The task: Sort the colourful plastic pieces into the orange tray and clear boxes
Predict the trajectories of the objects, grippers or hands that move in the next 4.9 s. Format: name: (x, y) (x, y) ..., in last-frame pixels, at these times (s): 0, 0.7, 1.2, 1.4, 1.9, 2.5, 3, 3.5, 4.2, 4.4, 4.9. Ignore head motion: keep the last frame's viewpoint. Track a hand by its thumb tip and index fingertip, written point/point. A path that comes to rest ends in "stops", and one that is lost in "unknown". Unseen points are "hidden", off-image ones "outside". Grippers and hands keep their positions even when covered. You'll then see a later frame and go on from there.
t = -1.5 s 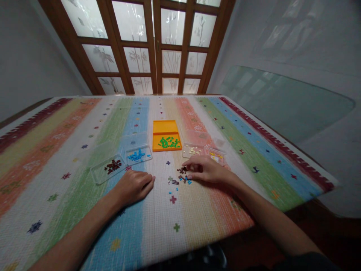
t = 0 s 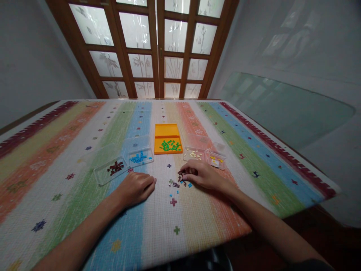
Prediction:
bunch of blue plastic pieces: (187, 184) (188, 185) (188, 185) (188, 184) (189, 184) (188, 191) (187, 194) stops
left hand: (155, 181)/(148, 190) (170, 188)/(175, 186) (175, 201)/(179, 188) (169, 197)/(176, 190) (173, 193)/(175, 194) (179, 198)/(180, 199) (169, 188)/(176, 189) (168, 188)/(176, 186) (179, 189)/(184, 170) (188, 189)/(192, 167) (178, 184)/(186, 171)
right hand: (181, 178)/(180, 174) (193, 179)/(185, 183) (195, 185)/(182, 189) (194, 186)/(183, 190) (201, 181)/(191, 179) (193, 196)/(188, 197) (194, 191)/(185, 193) (197, 191)/(187, 194) (196, 172)/(189, 173) (198, 168)/(190, 170) (198, 169)/(191, 171)

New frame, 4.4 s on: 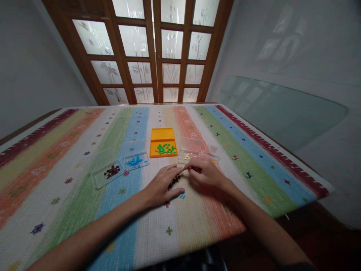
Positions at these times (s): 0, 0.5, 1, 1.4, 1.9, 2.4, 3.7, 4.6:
bunch of dark brown plastic pieces: (176, 178) (172, 179) (160, 184) (150, 187) (149, 186) hidden (148, 187) (107, 170)
left hand: (182, 191)/(186, 170) (172, 186)/(180, 173) (167, 187)/(177, 187) (143, 188)/(155, 181) (150, 197)/(153, 173) (146, 193)/(159, 187) (141, 183)/(149, 190) (105, 165)/(110, 163)
right hand: (191, 171)/(184, 172) (191, 171)/(185, 173) (191, 171)/(185, 174) (192, 172)/(185, 175) (189, 174)/(184, 177) (187, 176)/(183, 179) (188, 180)/(182, 185) (188, 180)/(183, 184)

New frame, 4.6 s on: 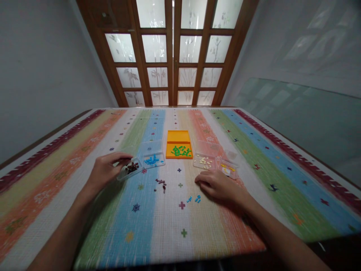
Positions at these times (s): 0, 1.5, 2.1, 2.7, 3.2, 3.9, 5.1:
bunch of dark brown plastic pieces: (162, 184) (162, 184) (162, 184) (162, 184) (162, 184) hidden (148, 174)
left hand: (129, 160)/(132, 159) (129, 166)/(133, 157) (130, 165)/(131, 163) (129, 166)/(132, 165) (152, 183)/(157, 172) (162, 191)/(175, 184) (144, 175)/(152, 175)

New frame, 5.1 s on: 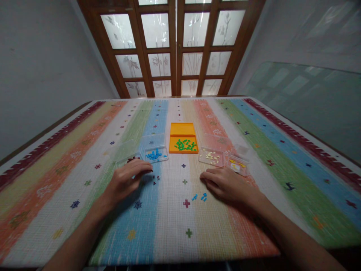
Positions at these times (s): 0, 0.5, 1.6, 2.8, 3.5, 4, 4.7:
bunch of dark brown plastic pieces: (150, 171) (133, 161) hidden hidden hidden hidden hidden
bunch of dark brown plastic pieces: (156, 179) (156, 179) hidden (154, 182) (157, 187) (146, 172) (128, 161)
left hand: (145, 171)/(154, 172) (132, 162)/(135, 161) (156, 186)/(163, 174) (146, 181)/(160, 184) (149, 186)/(162, 192) (145, 176)/(151, 175) (127, 163)/(132, 159)

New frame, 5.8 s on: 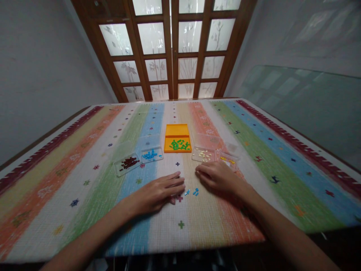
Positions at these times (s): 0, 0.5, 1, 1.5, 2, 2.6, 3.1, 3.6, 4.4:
bunch of blue plastic pieces: (192, 192) (195, 193) (189, 196) (187, 198) (188, 197) (149, 154) (147, 155) (147, 154) (150, 154)
left hand: (174, 198)/(189, 191) (192, 201)/(204, 203) (190, 198)/(189, 201) (187, 202)/(185, 204) (188, 199)/(187, 202) (150, 152)/(155, 153) (148, 151)/(150, 151) (150, 150)/(150, 150) (148, 150)/(151, 148)

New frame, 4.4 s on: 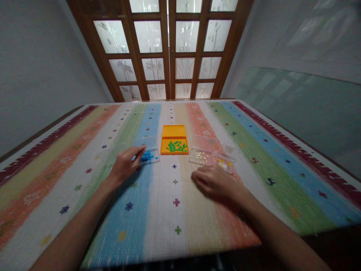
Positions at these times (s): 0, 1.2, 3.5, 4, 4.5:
left hand: (144, 153)/(147, 150) (164, 175)/(166, 181) (115, 174)/(120, 162) (115, 175)/(120, 164) (116, 175)/(121, 166)

